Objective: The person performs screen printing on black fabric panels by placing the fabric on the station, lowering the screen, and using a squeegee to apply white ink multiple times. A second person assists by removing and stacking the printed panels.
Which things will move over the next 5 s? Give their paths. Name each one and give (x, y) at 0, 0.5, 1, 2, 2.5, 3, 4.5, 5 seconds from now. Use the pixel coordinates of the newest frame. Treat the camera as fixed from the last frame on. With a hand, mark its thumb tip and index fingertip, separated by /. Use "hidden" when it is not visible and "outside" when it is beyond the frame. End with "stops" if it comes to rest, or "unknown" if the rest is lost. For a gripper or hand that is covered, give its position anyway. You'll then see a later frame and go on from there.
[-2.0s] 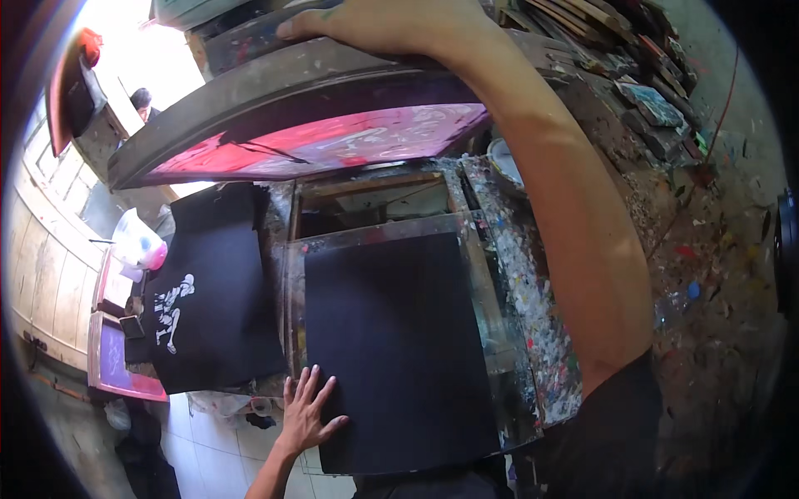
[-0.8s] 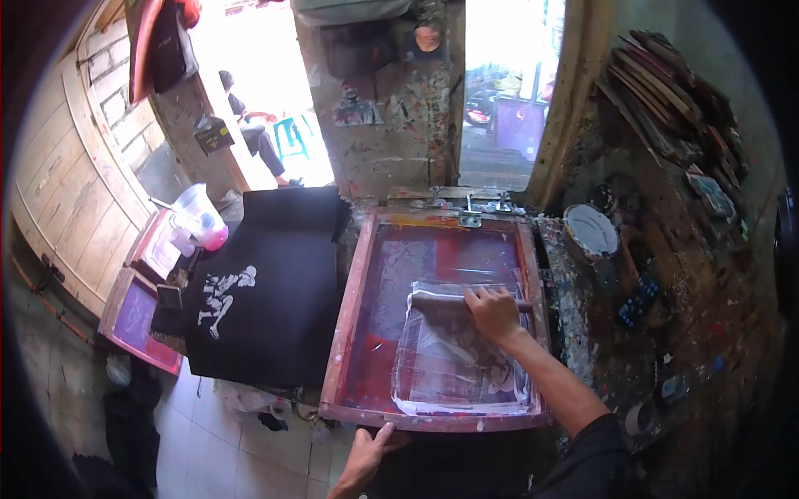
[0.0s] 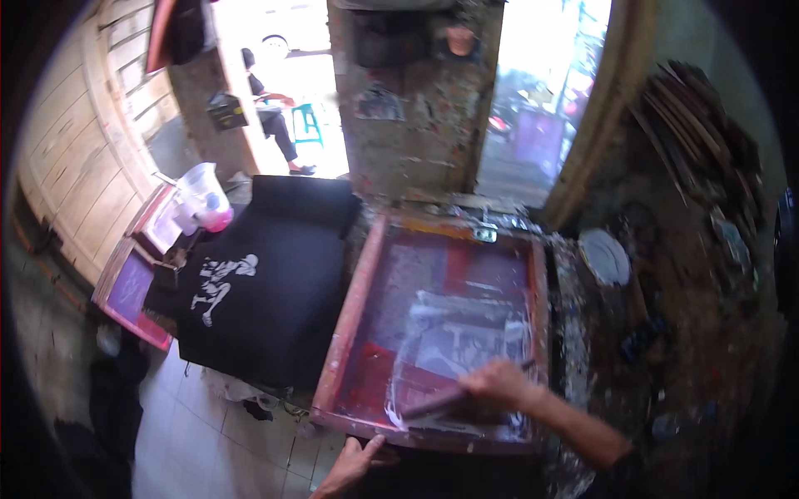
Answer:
wooden screen printing frame with pink mesh: (439, 327) (448, 336) (471, 313) (486, 168) (460, 166) (468, 238) (453, 336) (460, 333)
wooden squeegee: (464, 393) (468, 413) (497, 390) (565, 86) (516, 71) (530, 191) (484, 382) (485, 310)
black fabric panel: (456, 474) (456, 474) (456, 474) (278, 281) (273, 293) stops
left hand: (383, 437)/(380, 441) (377, 439)/(379, 447) (369, 409)/(362, 389) (169, 345)/(164, 345) (377, 440)/(374, 396) (383, 432)/(365, 380) (378, 438)/(374, 449) (381, 434)/(377, 442)
right hand: (469, 381)/(472, 379) (476, 411)/(477, 412) (490, 398)/(540, 380) (568, 87)/(613, 111) (568, 84)/(604, 100) (532, 209)/(583, 183) (495, 376)/(495, 378) (486, 317)/(491, 314)

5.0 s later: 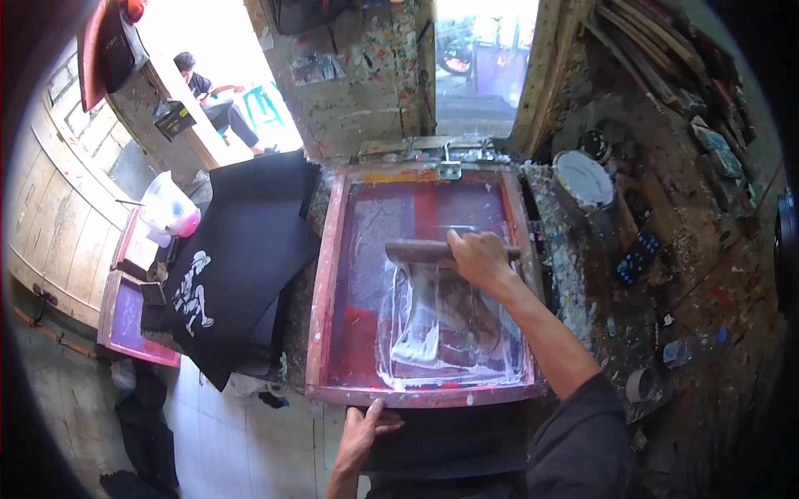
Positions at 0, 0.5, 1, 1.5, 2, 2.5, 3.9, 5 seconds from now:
wooden screen printing frame with pink mesh: (424, 281) (424, 287) (420, 176) (386, 117) (397, 108) (419, 121) (437, 275) (423, 282)
wooden squeegee: (449, 252) (454, 376) (464, 99) (414, 6) outside hidden (468, 290) (450, 260)
black fabric panel: (449, 439) (449, 439) (449, 439) (430, 357) (252, 289) (241, 285) stops
left hand: (375, 400)/(376, 409) (369, 399)/(372, 408) (361, 271)/(351, 245) (365, 274)/(368, 256) (175, 354)/(168, 356) (362, 402)/(346, 367) (359, 389)/(325, 350) (415, 267)/(397, 253)
right hand: (452, 259)/(457, 255) (453, 384)/(465, 368) (427, 108)/(507, 83) (421, 9)/(494, 16) outside/(512, 3) outside (438, 317)/(493, 280) (475, 273)/(494, 264)

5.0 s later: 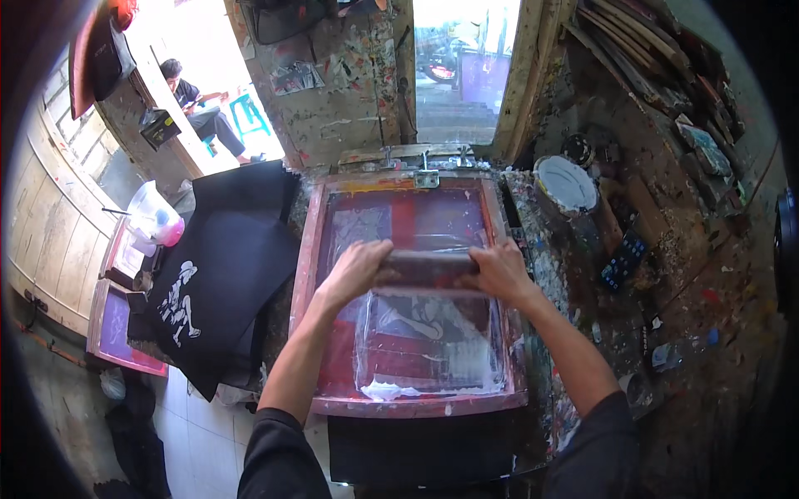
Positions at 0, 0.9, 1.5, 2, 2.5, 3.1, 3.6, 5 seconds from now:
wooden screen printing frame with pink mesh: (407, 289) (407, 289) (405, 282) (364, 134) (385, 108) (382, 108) (379, 111) hidden
wooden squeegee: (433, 267) (440, 378) (444, 391) (367, 28) (413, 1) outside outside hidden
black fabric panel: (422, 449) (422, 449) (422, 449) (400, 364) (205, 282) (248, 308) stops
stack of black fabric panels: hidden hidden hidden hidden hidden (245, 268) (248, 260) (402, 360)
left hand: (397, 274)/(379, 260) (391, 383)/(384, 374) (326, 405)/(312, 382) (340, 325)/(322, 302) (177, 334)/(171, 338) (263, 276)/(252, 277) (251, 272)/(250, 271) (328, 424)/(302, 409)
right hand: (460, 280)/(480, 271) (497, 370)/(492, 371) (432, 397)/(475, 372) (400, 12)/(485, 28) outside/(505, 5) outside/(509, 9) outside/(503, 9) unknown

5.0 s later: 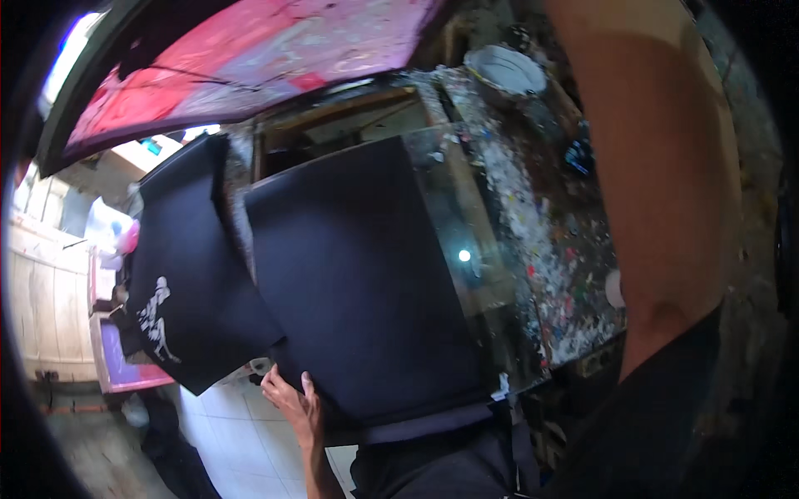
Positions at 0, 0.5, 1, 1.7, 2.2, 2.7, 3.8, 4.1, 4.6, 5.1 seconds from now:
wooden screen printing frame with pink mesh: hidden hidden hidden (280, 61) (346, 213) (346, 213) (346, 213) (346, 213) (348, 211) (266, 68)
wooden squeegee: hidden hidden hidden outside (392, 300) (391, 252) (368, 160) (390, 274) (390, 312) outside
stack of black fabric panels: (365, 289) (453, 307) stops
left hand: (305, 376)/(276, 367) (349, 370)/(327, 333) (353, 376)/(333, 340) (345, 378)/(321, 342) (350, 375)/(346, 378) (346, 271)/(332, 260) (332, 178)/(319, 170) (339, 292)/(331, 285) (311, 364)/(291, 342) (267, 204)/(259, 189)

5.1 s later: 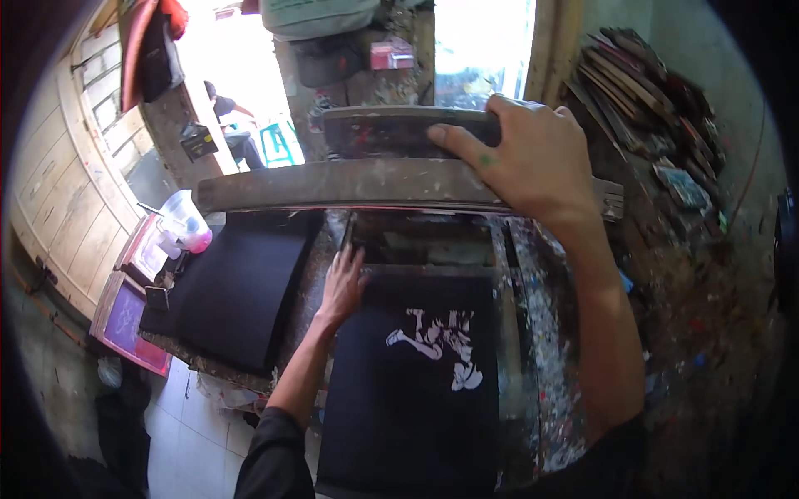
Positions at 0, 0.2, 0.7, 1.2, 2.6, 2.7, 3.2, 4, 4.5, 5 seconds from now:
wooden screen printing frame with pink mesh: (409, 190) (416, 175) (403, 169) (397, 172) (385, 173) (388, 173) (387, 176) (403, 168) (416, 209) (413, 317)
wooden squeegee: (431, 133) (438, 103) (429, 95) (412, 93) (408, 102) (410, 100) (404, 100) (405, 86) (441, 166) (444, 385)
black fabric panel: (409, 380) (406, 363) (279, 305) (350, 291) hidden hidden hidden hidden hidden hidden
left hand: (357, 285)/(355, 270) (364, 280)/(361, 270) (203, 289)/(185, 269) unknown
right hand: (434, 142)/(497, 129) (449, 108)/(506, 114) (441, 96)/(481, 85) (426, 101)/(466, 83) (425, 106)/(465, 89) (427, 103)/(468, 87) (423, 104)/(463, 80) (450, 82)/(485, 71) (461, 179)/(509, 157) (450, 389)/(444, 381)

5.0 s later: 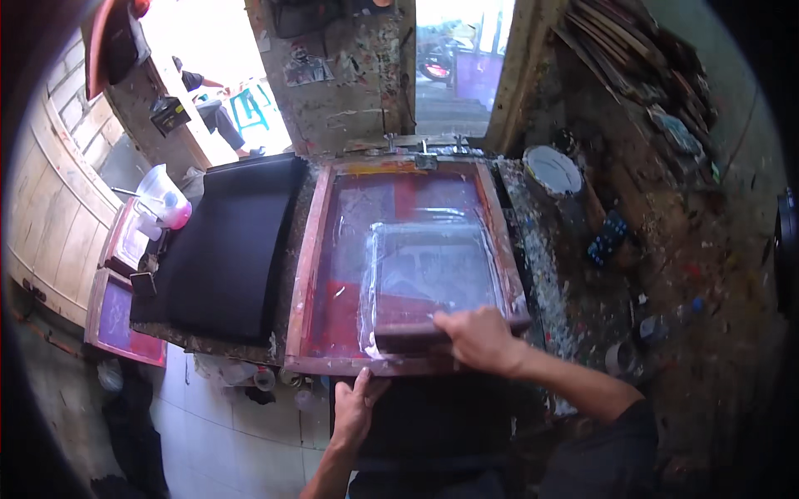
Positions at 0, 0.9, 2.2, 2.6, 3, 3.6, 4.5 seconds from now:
wooden screen printing frame with pink mesh: (406, 262) (407, 262) (420, 204) (410, 108) (390, 103) (403, 186) (415, 262)
wooden squeegee: (447, 332) (439, 248) (450, 171) (440, 41) (429, 25) (440, 195) (439, 336)
black fabric panel: (424, 418) (424, 418) (424, 418) (415, 336) (244, 291) (241, 262) hidden
left hand: (366, 370)/(368, 373) (371, 400)/(361, 399) (327, 257)/(300, 244) (349, 232)/(347, 225) (122, 290)/(106, 281) (363, 416)/(349, 372) (354, 369)/(356, 371)
right hand: (453, 335)/(447, 327) (441, 251)/(439, 246) (422, 190)/(485, 160) (405, 38)/(469, 43) (404, 8)/(460, 7) unknown

